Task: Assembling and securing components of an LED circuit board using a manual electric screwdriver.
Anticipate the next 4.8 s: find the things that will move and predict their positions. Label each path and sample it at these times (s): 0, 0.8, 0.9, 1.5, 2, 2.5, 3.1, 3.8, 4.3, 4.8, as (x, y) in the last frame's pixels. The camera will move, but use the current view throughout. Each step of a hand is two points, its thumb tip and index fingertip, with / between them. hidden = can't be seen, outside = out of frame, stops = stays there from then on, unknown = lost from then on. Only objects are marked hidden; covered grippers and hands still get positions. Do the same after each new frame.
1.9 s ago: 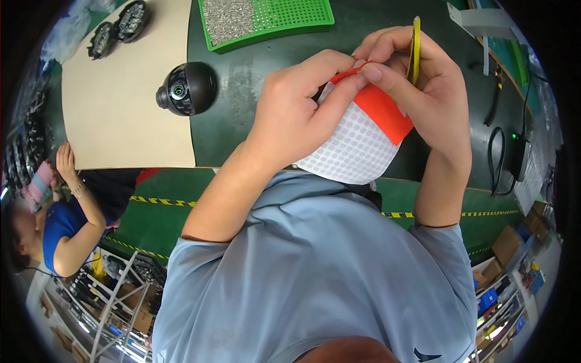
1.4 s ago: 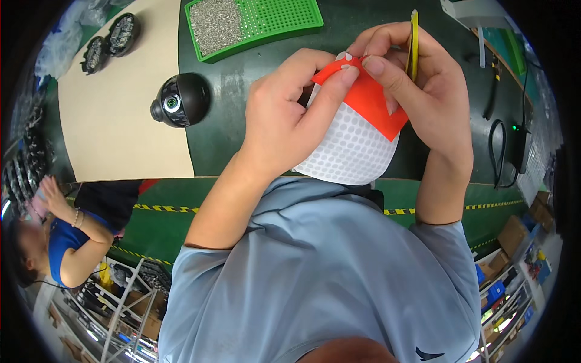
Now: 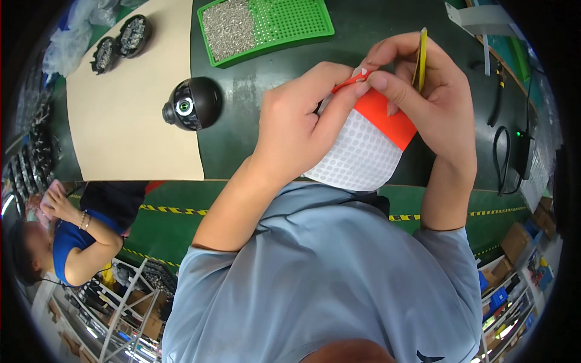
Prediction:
red and white dot sticker sheet: (365, 134) (390, 102) (381, 112) stops
yellow tweezers: (421, 62) (503, 58) (486, 50) (423, 56) (426, 81) (393, 99) (394, 105) (428, 81) (414, 73) (407, 87)
black round camera housing with circuit board: (193, 103) (193, 103) (193, 103) (193, 103) (193, 103) (193, 103) (193, 103) (188, 123) (299, 101) (312, 110)
left hand: (359, 90)/(353, 84) (386, 67)/(368, 11) (368, 59)/(364, 21) (337, 88)/(343, 96) (275, 78)/(283, 109) (278, 79)/(280, 118) (288, 82)/(290, 120) (210, 132)/(173, 98) (288, 88)/(323, 70) (305, 93)/(333, 75)
right hand: (377, 73)/(378, 57) (480, 44)/(455, 26) (467, 43)/(442, 29) (404, 56)/(369, 75) (478, 59)/(415, 66) (380, 101)/(356, 81) (370, 113)/(350, 98) (433, 78)/(399, 48) (399, 65)/(374, 45) (383, 80)/(365, 64)

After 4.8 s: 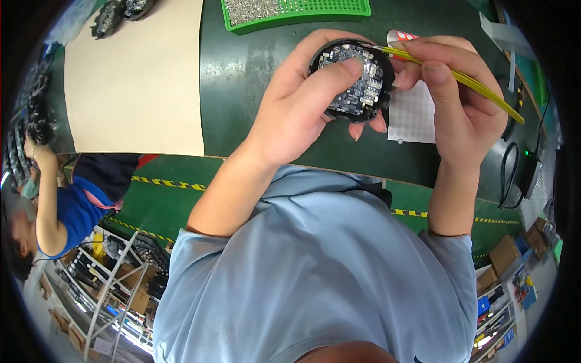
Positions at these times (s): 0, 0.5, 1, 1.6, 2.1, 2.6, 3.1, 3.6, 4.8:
yellow tweezers: (451, 75) (448, 74) (447, 77) (489, 65) (450, 62) (451, 62) (447, 61) (496, 96) (442, 57)
black round camera housing with circuit board: (352, 80) (352, 79) (353, 79) (355, 76) (362, 84) (366, 85) (360, 83) (373, 136) hidden
left hand: (352, 60)/(378, 51) (355, 63)/(375, 48) (356, 64)/(372, 44) (366, 61)/(375, 48) (376, 71)/(383, 57) (377, 73)/(382, 61) (370, 73)/(377, 58) (372, 127)/(396, 76) unknown
right hand: (431, 63)/(415, 45) (427, 63)/(412, 44) (425, 68)/(411, 45) (483, 56)/(444, 46) (388, 56)/(391, 43) (389, 58)/(393, 48) (387, 60)/(390, 46) (452, 80)/(442, 75) (398, 39)/(396, 49)

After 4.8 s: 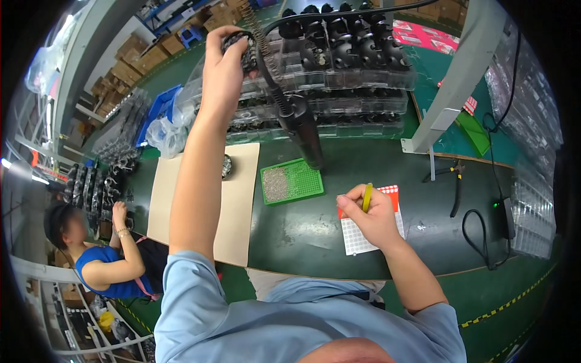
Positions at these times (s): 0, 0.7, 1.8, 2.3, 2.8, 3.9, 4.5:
yellow tweezers: (367, 198) (371, 193) (337, 212) hidden hidden hidden (332, 221)
black round camera housing with circuit board: (240, 51) (270, 50) hidden hidden hidden hidden hidden
black round camera housing with circuit board: (225, 166) hidden (277, 207) (316, 231) (315, 228) (312, 228) (310, 237)
left hand: (242, 42)/(236, 33) (272, 32)/(265, 33) (277, 224)/(271, 207) (313, 236)/(300, 198) (310, 219)/(330, 218) (311, 221)/(321, 209) (311, 236)/(312, 218)
right hand: (338, 201)/(343, 205) (344, 195)/(346, 200) (339, 210)/(336, 199) (332, 223)/(328, 209) (330, 223)/(327, 208) (320, 223)/(323, 205) (322, 237)/(326, 210)

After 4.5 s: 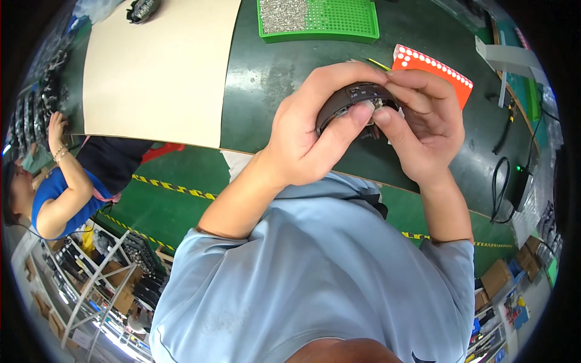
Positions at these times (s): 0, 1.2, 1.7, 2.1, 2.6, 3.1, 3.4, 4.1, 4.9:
black round camera housing with circuit board: (357, 109) (344, 91) (334, 90) (337, 90) (334, 89) stops
left hand: (362, 107)/(375, 76) (348, 76)/(352, 56) (337, 72)/(344, 53) (339, 72)/(345, 53) (337, 71)/(342, 52) (336, 70)/(351, 48) (332, 70)/(351, 54) (332, 69)/(353, 52) (331, 68)/(353, 58)

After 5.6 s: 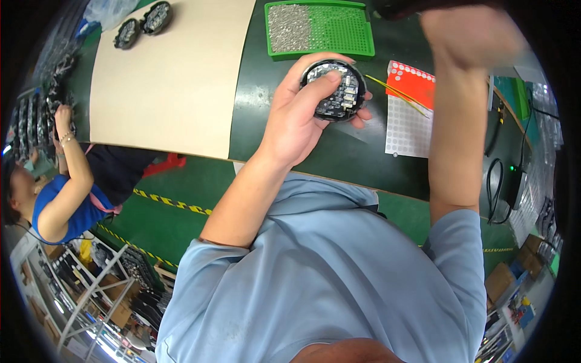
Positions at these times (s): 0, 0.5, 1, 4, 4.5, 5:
black electric screwdriver: (409, 6) (386, 7) (375, 8) hidden hidden outside

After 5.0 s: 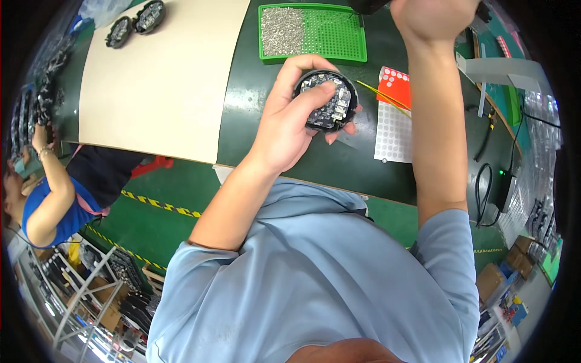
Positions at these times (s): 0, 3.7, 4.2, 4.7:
black round camera housing with circuit board: (326, 100) (333, 116) (323, 103) (318, 92)
left hand: (328, 84)/(332, 67) (340, 110)/(332, 75) (328, 89)/(327, 70) (320, 75)/(320, 58)

